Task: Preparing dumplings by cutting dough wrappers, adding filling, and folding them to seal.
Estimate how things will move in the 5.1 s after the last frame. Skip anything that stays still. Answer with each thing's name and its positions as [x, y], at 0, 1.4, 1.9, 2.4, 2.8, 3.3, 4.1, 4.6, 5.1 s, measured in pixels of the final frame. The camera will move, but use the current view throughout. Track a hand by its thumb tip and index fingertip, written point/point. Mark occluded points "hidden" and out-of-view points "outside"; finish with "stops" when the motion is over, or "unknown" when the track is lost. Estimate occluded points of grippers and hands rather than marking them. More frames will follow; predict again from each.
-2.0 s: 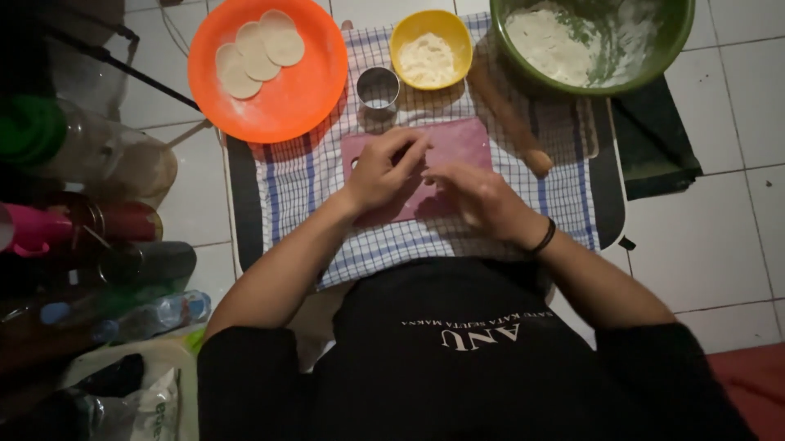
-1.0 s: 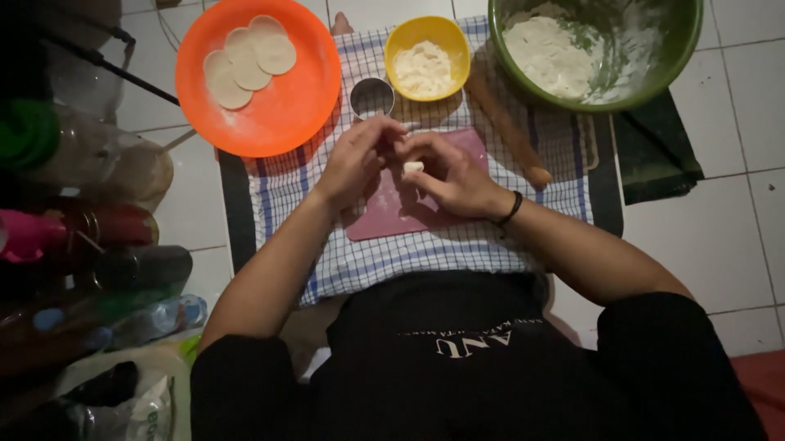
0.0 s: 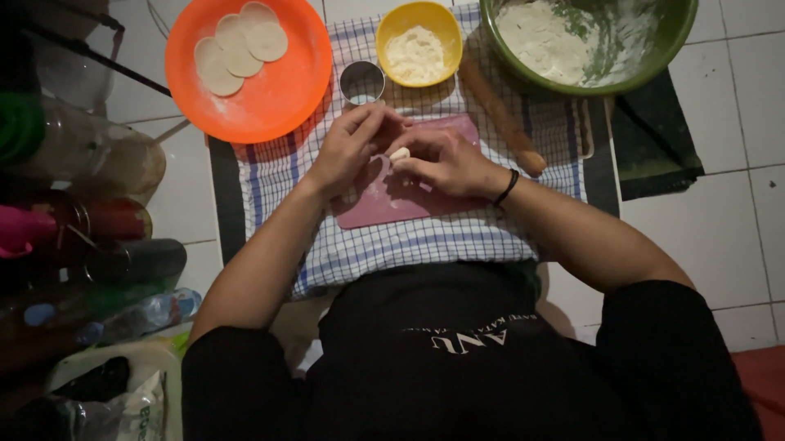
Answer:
left hand: [382, 107]/[403, 116] [393, 119]/[410, 126] stops
right hand: [398, 165]/[388, 156] [400, 169]/[390, 158] [399, 172]/[390, 162] [400, 181]/[396, 165] [400, 177]/[395, 165] [403, 180]/[399, 169] [401, 154]/[392, 144] [402, 179]/[394, 159] [399, 173]/[401, 166]

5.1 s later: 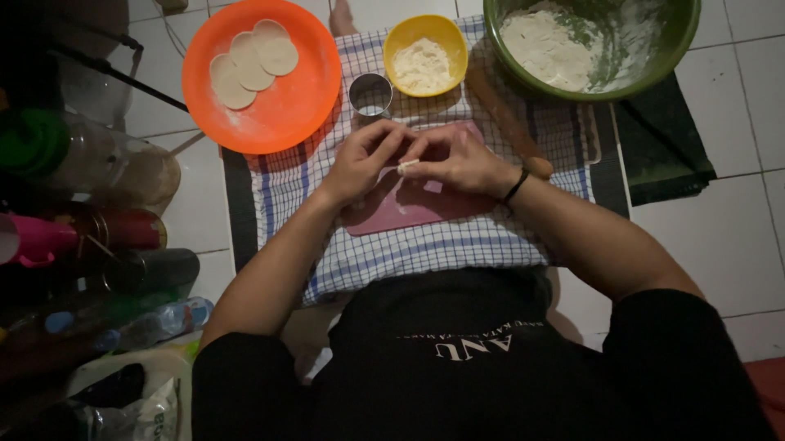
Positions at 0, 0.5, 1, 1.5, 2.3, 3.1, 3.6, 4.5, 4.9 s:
right hand: [405, 180]/[408, 172] [411, 176]/[407, 157] [411, 180]/[402, 158] [405, 183]/[402, 172] [409, 173]/[397, 164] [408, 169]/[399, 164] [406, 167]/[397, 166] [407, 165]/[392, 148] [410, 172]/[405, 167]

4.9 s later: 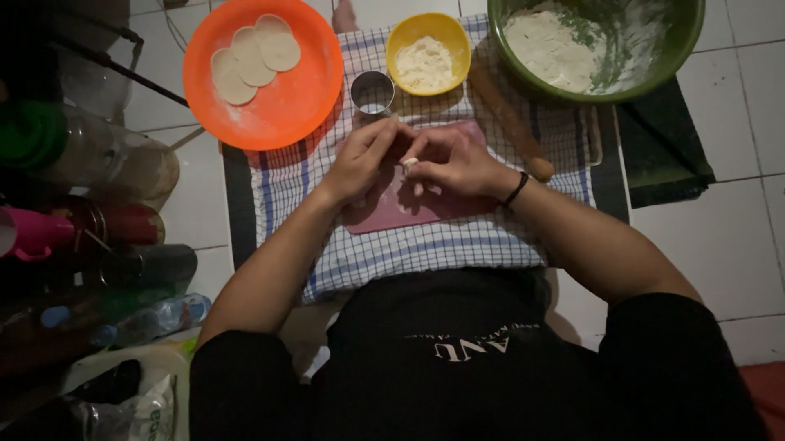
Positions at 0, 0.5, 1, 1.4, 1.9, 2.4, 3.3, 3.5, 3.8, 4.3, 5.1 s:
left hand: [393, 123]/[421, 139] [390, 122]/[414, 136] [397, 123]/[420, 136] [398, 123]/[421, 135] [397, 126]/[418, 136] [398, 126]/[423, 136] [396, 124]/[419, 135] [400, 129]/[420, 139] [401, 131]/[421, 138] [399, 129]/[418, 131] [406, 132]/[425, 133]
right hand: [409, 171]/[404, 167] [404, 175]/[402, 167] [406, 169]/[398, 161] [407, 166]/[401, 173] [404, 176]/[394, 163] [398, 188]/[398, 181] [401, 175]/[394, 162] [401, 173]/[392, 167] [402, 166]/[393, 169] [405, 175]/[395, 154] [402, 170]/[404, 161]

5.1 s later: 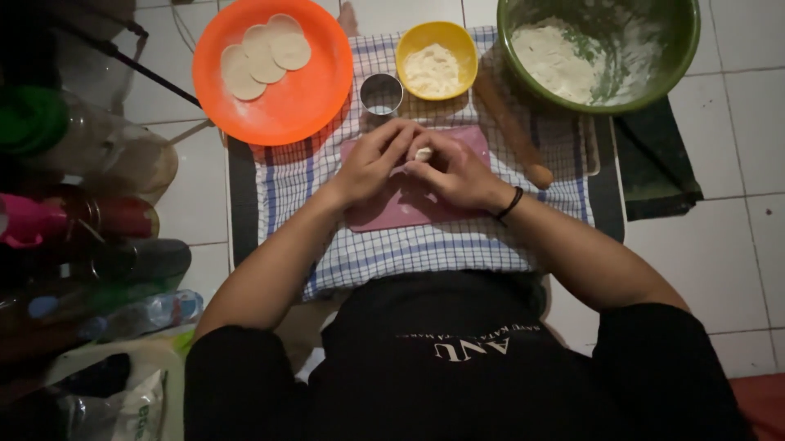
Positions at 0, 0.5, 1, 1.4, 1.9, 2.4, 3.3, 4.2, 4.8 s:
small dough ball: [423, 154] hidden hidden hidden [465, 150] stops
left hand: [414, 134]/[431, 135] [411, 131]/[435, 136] [433, 165]/[429, 160] [452, 156]/[457, 154] [568, 42]/[571, 19] [550, 55]/[566, 18] [555, 71]/[563, 33] [573, 61]/[581, 34] [561, 58]/[565, 38]
right hand: [407, 171]/[409, 163] [424, 154]/[407, 156] [427, 189]/[428, 175] [526, 143]/[524, 136] [627, 6]/[628, 10] [629, 38]/[611, 42] [598, 57]/[597, 41] [609, 39]/[601, 25] [623, 15]/[618, 6]

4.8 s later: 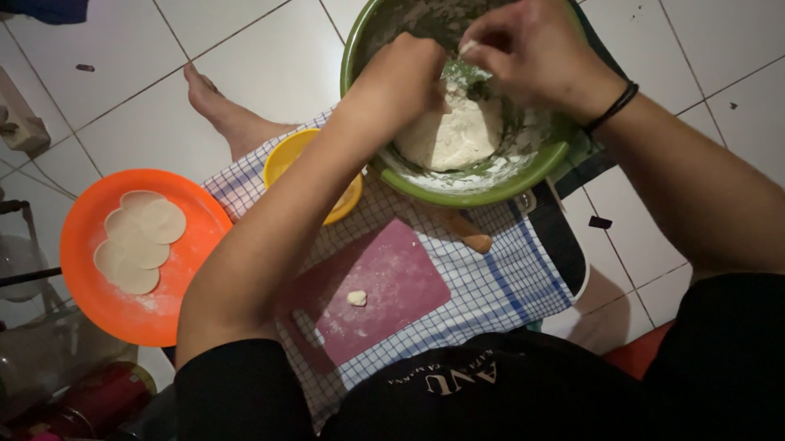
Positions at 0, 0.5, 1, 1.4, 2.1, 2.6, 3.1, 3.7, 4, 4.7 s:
small ragged dough piece: [469, 49] [454, 82] [453, 85] [467, 60] [457, 89] [459, 93] [471, 86] [458, 62] [471, 57] [471, 67]
left hand: [432, 107]/[428, 83] [442, 112]/[430, 82] [442, 119]/[435, 82] [432, 112]/[432, 88] [445, 125]/[433, 86] [449, 123]/[438, 91] [451, 117]/[444, 92] [444, 116]/[440, 88] [437, 103]/[440, 73] [354, 244]/[340, 250]
right hand: [473, 53]/[464, 44] [479, 72]/[449, 70] [468, 90]/[458, 71] [475, 68]/[458, 60] [496, 92]/[465, 86] [473, 100]/[467, 74] [480, 88]/[472, 82] [462, 81]/[457, 57] [471, 77]/[473, 48] [470, 106]/[471, 94]

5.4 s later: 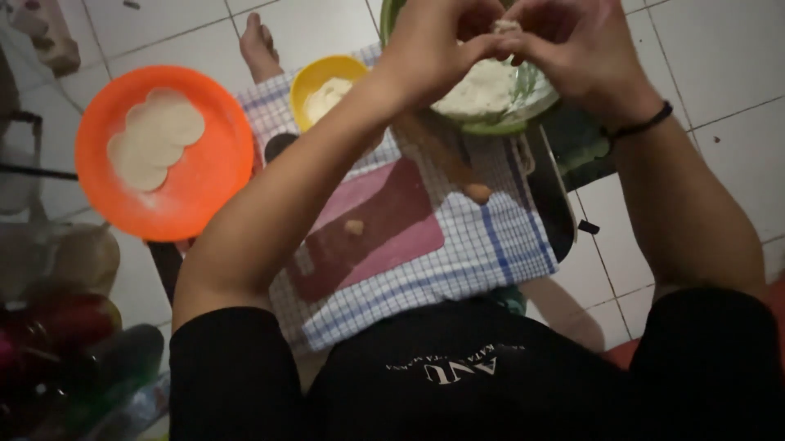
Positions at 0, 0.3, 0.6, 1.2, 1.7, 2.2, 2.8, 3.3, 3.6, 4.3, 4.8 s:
small dough ball: [355, 228] [355, 228] [355, 228] [355, 228] [355, 228] [355, 228] [334, 230] [341, 230] [346, 221] [359, 201] [361, 188]
small ragged dough piece: [507, 28] [500, 23] [507, 16] [521, 1] [499, 40] [455, 101] [335, 226] hidden hidden hidden hidden
left hand: [505, 44]/[501, 31] [501, 23]/[495, 20] [491, 5]/[494, 1] [494, 6]/outside [492, 54]/[492, 34] [434, 112]/[433, 104] [318, 209]/[320, 203] [317, 200]/[317, 191] [308, 201]/[305, 197] [294, 183]/[278, 204] [302, 181]/[284, 204]
right hand: [499, 44]/[499, 24] [494, 36]/[496, 18] [495, 26]/[501, 5] [503, 21]/[506, 9] [488, 53]/[496, 41] [451, 108]/[456, 94] [361, 241]/[338, 229] [347, 239]/[334, 225] [345, 232]/[330, 222] [355, 206]/[348, 192] [361, 193]/[346, 179]

